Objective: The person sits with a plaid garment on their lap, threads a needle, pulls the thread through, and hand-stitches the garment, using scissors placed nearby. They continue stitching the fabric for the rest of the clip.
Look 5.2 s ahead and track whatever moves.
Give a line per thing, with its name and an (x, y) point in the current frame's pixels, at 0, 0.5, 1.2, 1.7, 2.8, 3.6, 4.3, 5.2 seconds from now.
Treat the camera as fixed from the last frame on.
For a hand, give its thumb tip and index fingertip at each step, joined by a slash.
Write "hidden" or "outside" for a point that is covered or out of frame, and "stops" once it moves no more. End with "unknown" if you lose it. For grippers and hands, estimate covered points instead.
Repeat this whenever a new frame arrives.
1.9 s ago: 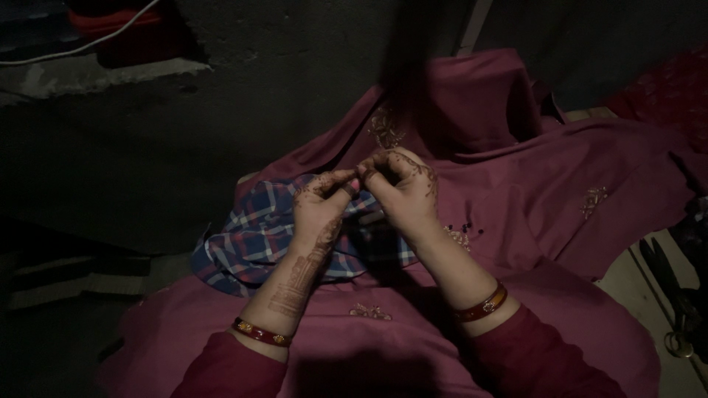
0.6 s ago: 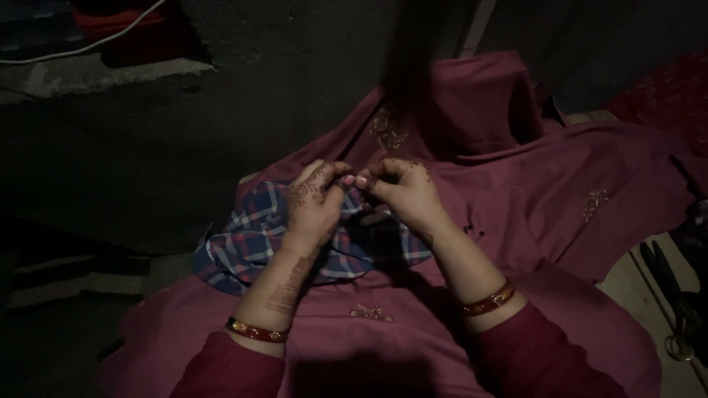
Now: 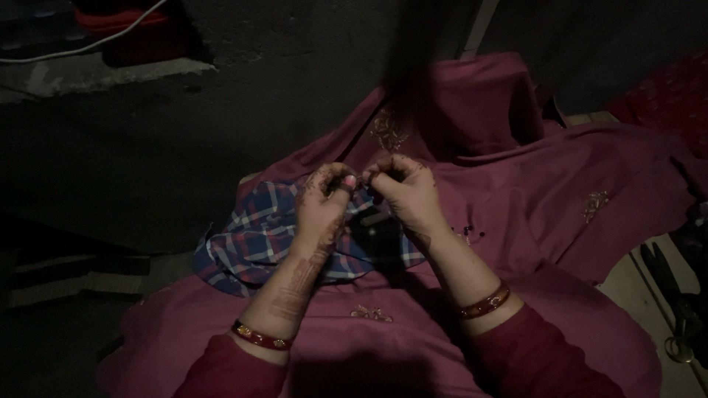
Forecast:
left hand: (350, 179)/(352, 171) (342, 178)/(344, 170) (348, 181)/(348, 173) (358, 181)/(356, 172) (359, 189)/(360, 178) stops
right hand: (372, 174)/(370, 168) (358, 183)/(359, 175) (375, 177)/(372, 171) (373, 166)/(372, 164) (373, 172)/(371, 173) stops

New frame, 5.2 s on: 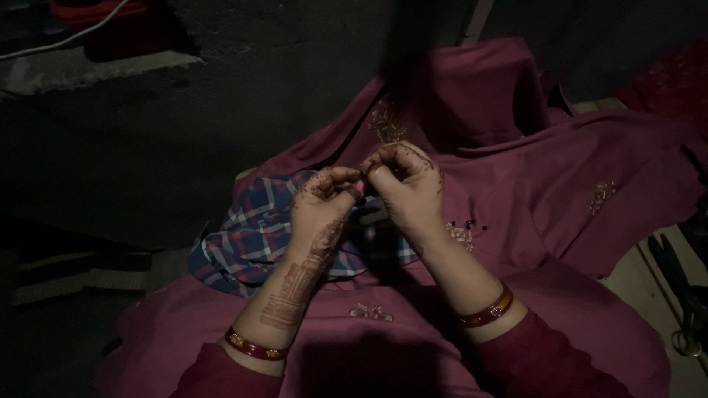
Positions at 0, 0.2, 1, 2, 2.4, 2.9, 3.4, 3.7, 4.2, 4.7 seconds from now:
white thread spool: (374, 218) (374, 218) (374, 218) (374, 218) (374, 218) (374, 218) (374, 218) (374, 218) (376, 222) (375, 259)
sewing needle with white thread: (362, 176) (362, 175) (356, 173) (355, 171) (355, 169) (363, 174) (368, 179) (369, 178) (364, 172) (338, 163)
left hand: (359, 187)/(359, 176) (358, 186)/(359, 174) (354, 181)/(355, 171) (348, 185)/(353, 173) (352, 181)/(352, 173) (360, 186)/(360, 177) (363, 188)/(364, 181) (363, 187)/(364, 180) (353, 183)/(353, 175) (323, 163)/(324, 157)
right hand: (376, 168)/(369, 167) (374, 167)/(369, 168) (362, 167)/(360, 163) (354, 182)/(353, 158) (370, 176)/(363, 147) (372, 166)/(366, 161) (375, 168)/(371, 166) (380, 162)/(375, 163) (432, 137)/(429, 127) (452, 142)/(447, 144)

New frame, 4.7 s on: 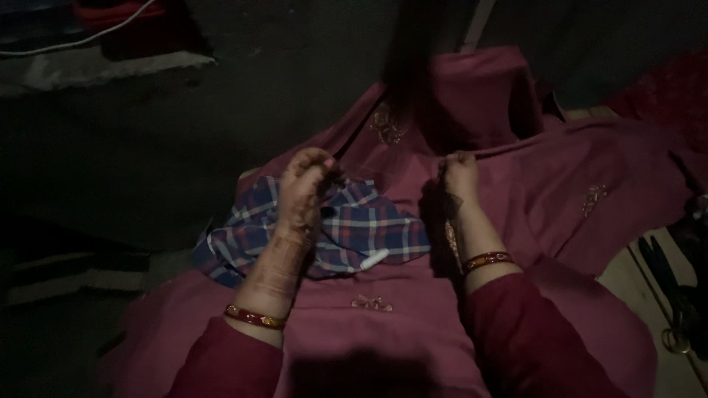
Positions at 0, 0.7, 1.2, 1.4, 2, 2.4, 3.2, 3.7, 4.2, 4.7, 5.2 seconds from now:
white thread spool: (374, 259) (416, 265) (416, 265) (416, 265) (416, 265) (416, 265) (416, 265) (401, 260) (394, 262) (399, 266) (385, 264)
sewing needle with white thread: (338, 165) hidden hidden hidden hidden (347, 167) (367, 181) (359, 182) stops
left hand: (325, 164)/(326, 158) (214, 135)/(225, 131) (212, 126)/(218, 126) (223, 123)/(226, 120) (316, 152)/(314, 147) (345, 169)/(343, 160) (357, 184)/(364, 183) (345, 191)/(350, 185) stops
right hand: (449, 146)/(444, 148) (464, 171)/(456, 175) (461, 173)/(472, 167) (484, 156)/(500, 155) (362, 160)/(355, 143) (352, 170)/(352, 158) (446, 113)/(441, 105) (555, 98)/(553, 92) (384, 173)/(372, 157) (399, 159)/(393, 155) (444, 133)/(439, 133)

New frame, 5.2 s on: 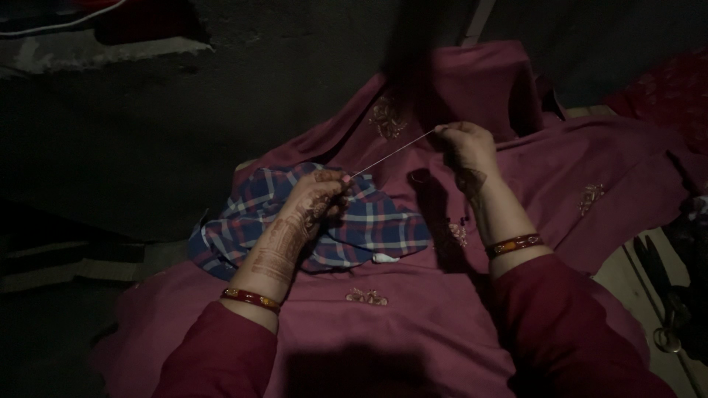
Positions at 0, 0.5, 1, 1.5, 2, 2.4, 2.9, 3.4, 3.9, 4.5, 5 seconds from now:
black scissors with brass handles: (660, 290) (660, 290) (660, 290) (660, 290) (660, 290) (660, 290) (652, 287) (646, 294) (648, 291) (652, 282) (480, 226)
sewing needle with white thread: (354, 176) (353, 181) (350, 184) (349, 184) (346, 184) (343, 184) (342, 178) (342, 176) (343, 175) (347, 174) (342, 168)
left hand: (343, 184)/(346, 177) (343, 188)/(345, 181) (344, 187)/(345, 186) (343, 189)/(343, 187) (335, 190)/(340, 187) (334, 185)/(338, 181) (332, 183)/(336, 179) (336, 177)/(339, 172) (331, 175)/(332, 171) (343, 171)/(341, 173) (334, 168)/(338, 166)
right hand: (444, 129)/(439, 128) (456, 128)/(455, 132) (444, 138)/(446, 147) (436, 161)/(432, 155) (503, 128)/(500, 117) (656, 253)/(660, 248) (632, 325)/(638, 325) (636, 323)/(645, 327) (602, 321)/(614, 327) (613, 287)/(624, 297) (542, 253)/(492, 268)

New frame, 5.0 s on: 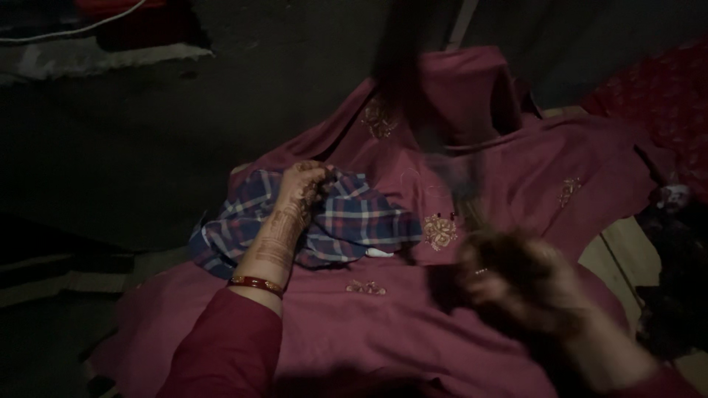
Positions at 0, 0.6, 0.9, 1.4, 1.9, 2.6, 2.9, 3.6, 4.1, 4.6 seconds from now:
black scissors with brass handles: (470, 210) (362, 192) (357, 193) (357, 194) (362, 190) (514, 187) (501, 198) (506, 203) stops
blue plaid garment: (312, 223) (312, 223) (312, 223) (312, 223) (312, 223) (312, 223) (312, 223) (303, 222) (306, 223) (293, 216)
sewing needle with white thread: (334, 170) (339, 171) (339, 172) (336, 174) (334, 175) hidden hidden hidden hidden (372, 185)
left hand: (327, 170)/(331, 168) (329, 173)/(333, 170) (330, 174)/(331, 173) (330, 174)/(330, 173) (329, 173)/(323, 179) (379, 221)/(381, 214) (383, 252)/(386, 244) (298, 184)/(288, 166) (317, 177)/(313, 168) (360, 186)/(370, 182)
right hand: (527, 240)/(482, 258) (377, 205)/(378, 239) (368, 211)/(385, 241) (365, 215)/(366, 237) (381, 208)/(377, 232) (509, 196)/(545, 194) (494, 196)/(528, 206) (344, 192)/(333, 176) (352, 177)/(353, 173) (389, 176)/(385, 174)

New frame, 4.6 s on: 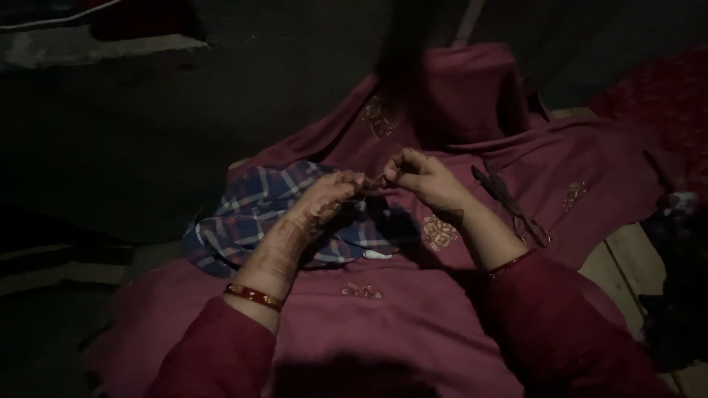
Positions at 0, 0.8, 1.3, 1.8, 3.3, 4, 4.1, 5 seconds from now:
sewing needle with white thread: (373, 184) (371, 184) (366, 177) (355, 177) (364, 174) stops
left hand: (360, 184)/(371, 180) (357, 198)/(363, 190) (353, 189)/(353, 179) (346, 176)/(347, 168) (353, 181)/(350, 177) stops
right hand: (390, 175)/(386, 172) (394, 170)/(386, 159) (378, 172)/(379, 170) (363, 185)/(365, 174) (377, 170)/(370, 168) stops

